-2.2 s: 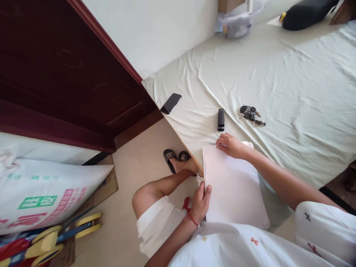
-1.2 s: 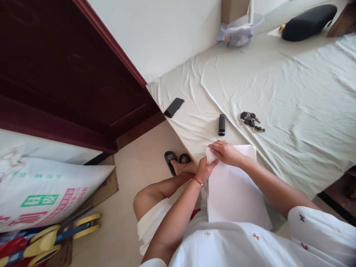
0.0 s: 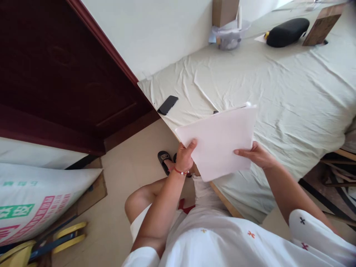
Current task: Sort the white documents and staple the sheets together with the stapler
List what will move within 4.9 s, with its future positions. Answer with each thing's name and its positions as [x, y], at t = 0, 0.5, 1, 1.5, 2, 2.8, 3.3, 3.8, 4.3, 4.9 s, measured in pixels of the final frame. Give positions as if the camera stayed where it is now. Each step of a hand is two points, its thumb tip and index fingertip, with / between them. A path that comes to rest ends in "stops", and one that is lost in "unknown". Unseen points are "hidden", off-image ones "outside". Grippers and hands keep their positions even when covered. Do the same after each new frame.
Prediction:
stack of white documents: [220, 142] [237, 154] [214, 138] [238, 141] [234, 151] [219, 147] [228, 173] [228, 174] stops
left hand: [195, 140]/[196, 138] [208, 152]/[208, 144] [199, 145]/[196, 140] [198, 141]/[188, 126] [206, 149]/[206, 146] [203, 147]/[199, 143] [216, 156]/[215, 152] [214, 155]/[214, 154] stops

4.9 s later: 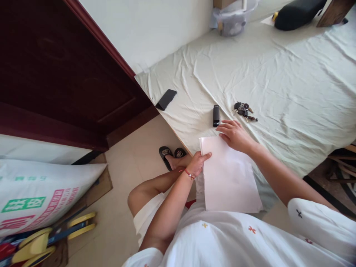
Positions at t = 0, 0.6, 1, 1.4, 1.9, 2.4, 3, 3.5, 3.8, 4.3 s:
stack of white documents: [229, 174] [232, 175] [233, 173] [234, 168] [236, 156] [237, 155] [239, 170] [231, 165] [226, 154] [227, 152]
left hand: [215, 153]/[216, 153] [216, 152]/[218, 153] [217, 156]/[220, 160] [219, 151]/[219, 152] [210, 130]/[216, 126] [211, 129]/[224, 122] [209, 139]/[207, 135] [209, 143]/[210, 146] [202, 140]/[203, 140] [200, 144]/[200, 147]
right hand: [221, 134]/[215, 133] [211, 141]/[207, 140] [217, 132]/[215, 137] [225, 130]/[223, 135] [223, 121]/[223, 124] [225, 120]/[224, 123] [225, 132]/[223, 136] [228, 124]/[225, 123] [236, 131]/[237, 126] [238, 130]/[238, 135]

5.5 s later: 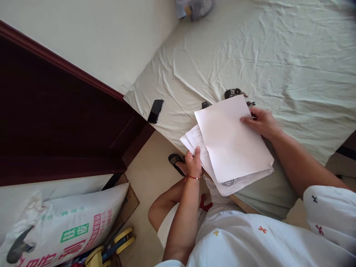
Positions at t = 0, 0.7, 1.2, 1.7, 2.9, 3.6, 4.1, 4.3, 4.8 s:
stack of white documents: [230, 145] [230, 147] [231, 144] [228, 145] [245, 150] [233, 150] [234, 153] [234, 148] [237, 144]
left hand: [198, 146]/[198, 143] [195, 147]/[195, 144] [197, 146]/[196, 145] [200, 147]/[197, 149] [194, 147]/[197, 148] [197, 147]/[199, 150] [196, 147]/[199, 150] [195, 149]/[197, 144] [201, 148]/[183, 140]

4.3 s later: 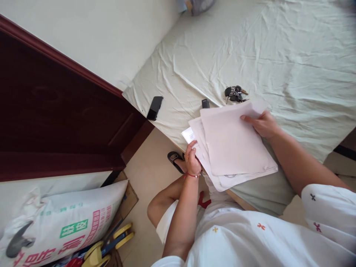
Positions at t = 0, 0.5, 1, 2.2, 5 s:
stack of white documents: [234, 146] [236, 142] [234, 141] [229, 145] [226, 150]
left hand: [195, 146]/[196, 141] [200, 145]/[183, 138] [200, 145]/[186, 138] [190, 145]/[194, 148] [190, 144]/[195, 145]
right hand: [239, 119]/[243, 115] [251, 110]/[257, 102] [245, 114]/[249, 106] [234, 122]/[236, 120] [233, 122]/[238, 124]

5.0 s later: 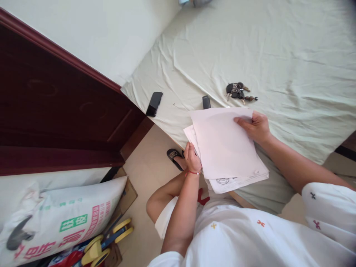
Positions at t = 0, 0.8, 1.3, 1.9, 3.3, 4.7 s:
stack of white documents: [226, 148] [226, 149] [225, 145] [226, 148] [227, 152] [231, 155]
right hand: [234, 119]/[240, 122] [234, 120]/[236, 120] [238, 116]/[241, 120] [234, 122]/[237, 121] [232, 121]/[234, 109] [234, 122]/[230, 123]

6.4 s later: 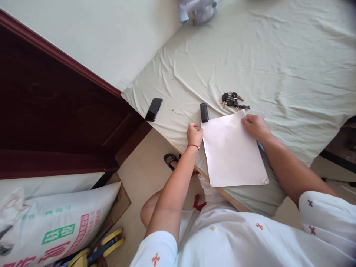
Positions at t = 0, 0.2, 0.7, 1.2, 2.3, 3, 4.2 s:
stack of white documents: [234, 151] [234, 150] [236, 149] [235, 157] [222, 139] [224, 138] [223, 133]
left hand: [200, 129]/[198, 125] [199, 129]/[198, 121] [202, 129]/[210, 122] [188, 131]/[191, 130] [198, 142]/[195, 152] [200, 144]/[197, 152] [203, 143]/[196, 136]
right hand: [243, 120]/[247, 125] [245, 119]/[249, 123] [245, 119]/[250, 123] [233, 124]/[235, 127] [231, 123]/[234, 121] [232, 123]/[236, 121] [233, 122]/[236, 119]

